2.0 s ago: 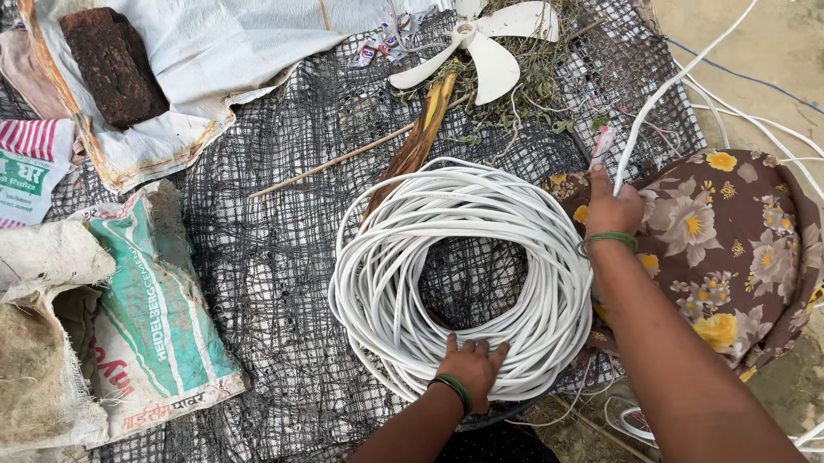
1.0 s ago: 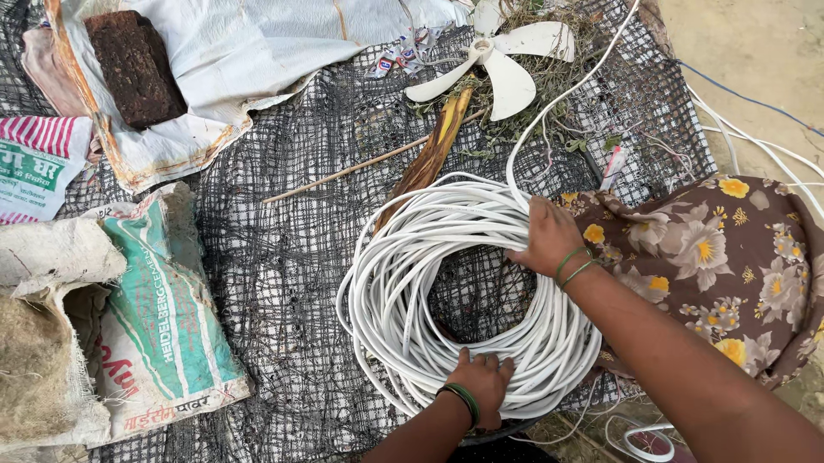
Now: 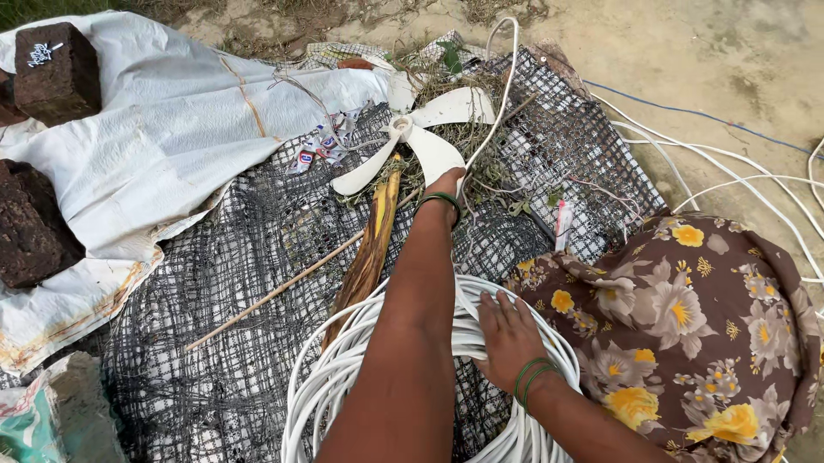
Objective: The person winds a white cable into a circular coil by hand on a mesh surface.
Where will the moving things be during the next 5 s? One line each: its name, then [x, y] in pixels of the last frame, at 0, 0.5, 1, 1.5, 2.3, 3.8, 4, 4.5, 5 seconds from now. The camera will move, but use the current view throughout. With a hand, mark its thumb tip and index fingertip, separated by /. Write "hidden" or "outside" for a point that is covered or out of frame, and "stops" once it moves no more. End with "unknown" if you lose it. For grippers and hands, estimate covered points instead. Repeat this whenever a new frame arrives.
white cable coil: [461, 332] [459, 333] [459, 337] [487, 334] [445, 332] [429, 349] [429, 342] [435, 341] [433, 326]
left hand: [464, 165]/[458, 177] [571, 38]/[540, 77] [608, 65]/[582, 88] [584, 61]/[569, 77] outside/[579, 420] outside/[356, 416] [370, 461]/[356, 411] [371, 462]/[358, 411] outside/[406, 441]
right hand: [481, 359]/[485, 301] [491, 354]/[496, 293] [491, 356]/[497, 295] [490, 354]/[497, 296] [489, 337]/[490, 299] outside/[796, 349] [737, 462]/[756, 429] [548, 376]/[560, 354] [521, 359]/[528, 311]

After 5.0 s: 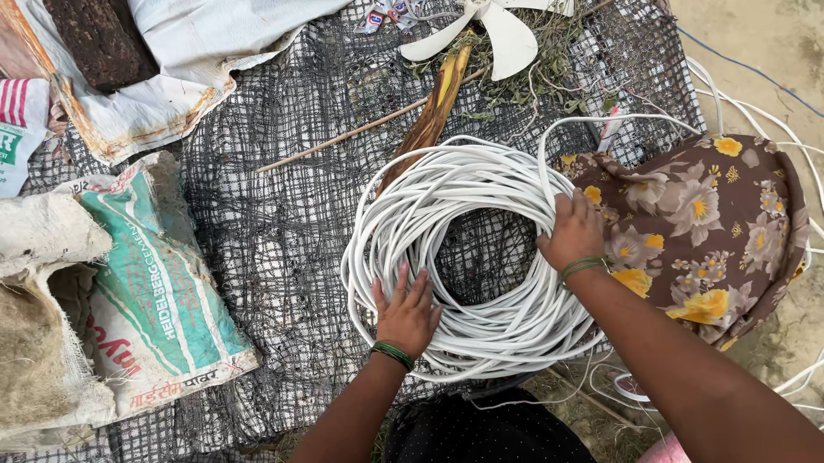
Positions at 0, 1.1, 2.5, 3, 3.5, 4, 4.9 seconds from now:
white cable coil: [474, 195] [474, 195] [506, 315] [495, 195] [477, 204] [479, 196] [473, 193]
left hand: [442, 313]/[433, 285] [516, 350]/[505, 349] unknown
right hand: [542, 238]/[560, 197] [534, 244]/[555, 188] [519, 240]/[541, 203] [532, 244]/[556, 186] [628, 269]/[625, 240] [706, 383]/[679, 352] [535, 283]/[597, 252]

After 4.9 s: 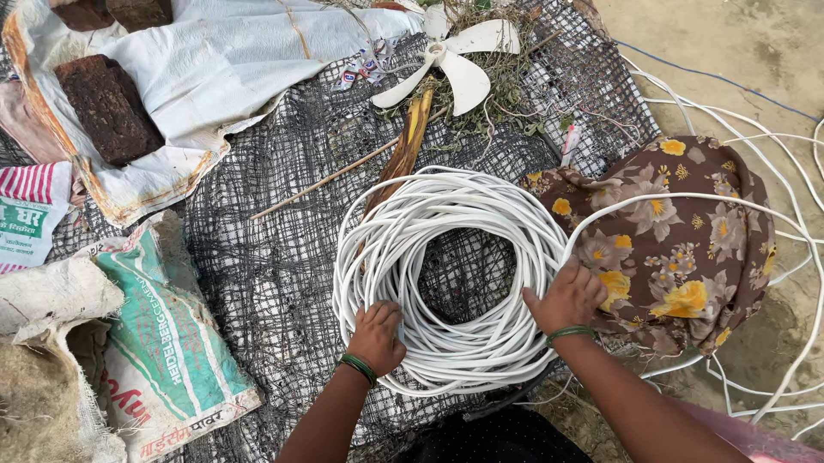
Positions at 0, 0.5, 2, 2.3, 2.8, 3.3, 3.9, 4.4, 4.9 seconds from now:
white cable coil: [456, 216] [460, 218] [489, 238] [542, 222] [488, 221] [464, 222] [460, 218] [460, 219] [464, 224]
left hand: [395, 341]/[399, 318] [409, 328]/[405, 299] unknown
right hand: [525, 292]/[577, 257] [516, 293]/[575, 255] [517, 307]/[560, 269] [522, 306]/[566, 266] [527, 301]/[575, 257] [557, 308]/[598, 275] [650, 354]/[657, 347] [549, 287]/[598, 264] [541, 283]/[574, 250]

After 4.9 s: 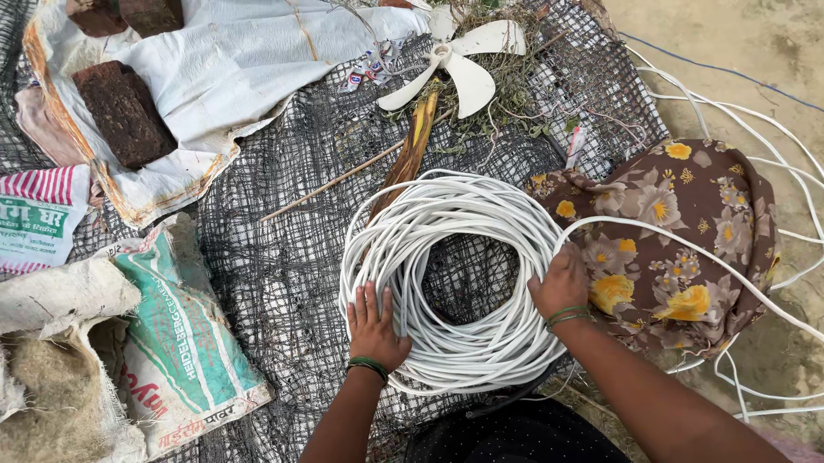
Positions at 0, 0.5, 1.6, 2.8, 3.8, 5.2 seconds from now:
white cable coil: [458, 221] [461, 222] [450, 228] [456, 230] [435, 233] [515, 226]
left hand: [404, 337]/[382, 288] [428, 337]/[395, 293] [466, 384]/[455, 342] [529, 359]/[502, 302] [535, 368]/[502, 304] [527, 127]/[518, 129]
right hand: [533, 278]/[566, 247] [515, 282]/[562, 247] [516, 282]/[565, 251] [672, 163]/[698, 150] [463, 240]/[458, 185] [464, 234]/[473, 203]

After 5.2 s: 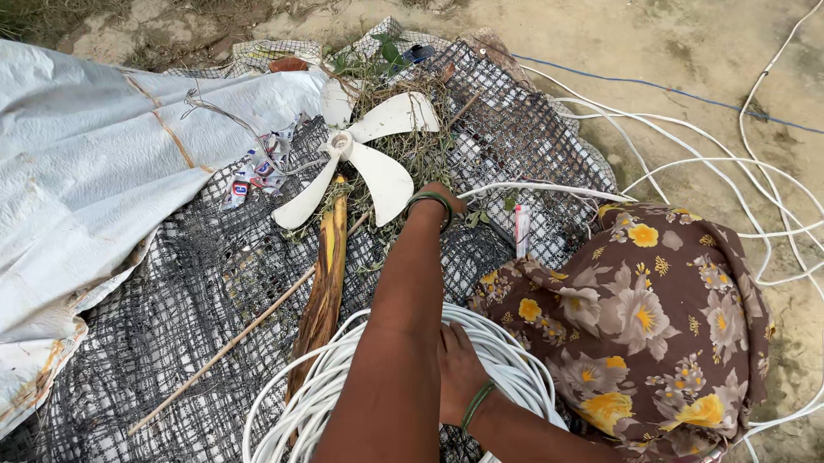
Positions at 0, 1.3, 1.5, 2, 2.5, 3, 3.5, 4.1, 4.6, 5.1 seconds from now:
white cable coil: [474, 347] [399, 380] [398, 380] [413, 378] [407, 394] [409, 379] [405, 368] [406, 369] [399, 381] [405, 376]
left hand: [461, 207]/[451, 207] outside outside outside outside outside outside outside outside outside
right hand: [413, 388]/[415, 339] [428, 381]/[410, 324] [425, 382]/[408, 328] outside outside outside outside/[565, 430] outside/[564, 427] [524, 436]/[534, 364] [537, 401]/[574, 339]

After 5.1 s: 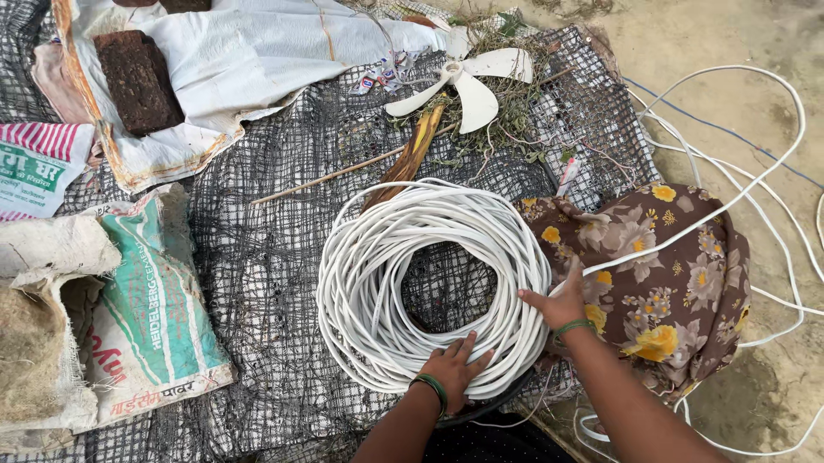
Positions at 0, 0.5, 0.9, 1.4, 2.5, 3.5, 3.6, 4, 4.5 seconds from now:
white cable coil: [438, 231] [428, 229] [422, 232] [427, 232] [506, 281] [440, 223] [438, 222] [440, 227] [455, 222]
left hand: [462, 399]/[492, 350] [450, 399]/[493, 347] [451, 394]/[489, 349] [473, 389]/[492, 353] outside/[722, 9] [370, 368]/[359, 325] [380, 365]/[373, 317] [356, 326]/[358, 316] [358, 316]/[360, 307]
right hand: [527, 290]/[573, 256] [583, 212]/[604, 210] [487, 256]/[513, 217] [486, 262]/[508, 202] [487, 254]/[512, 216] [492, 259]/[505, 202] [490, 257]/[505, 201] [490, 268]/[507, 216] [628, 441]/[565, 376]

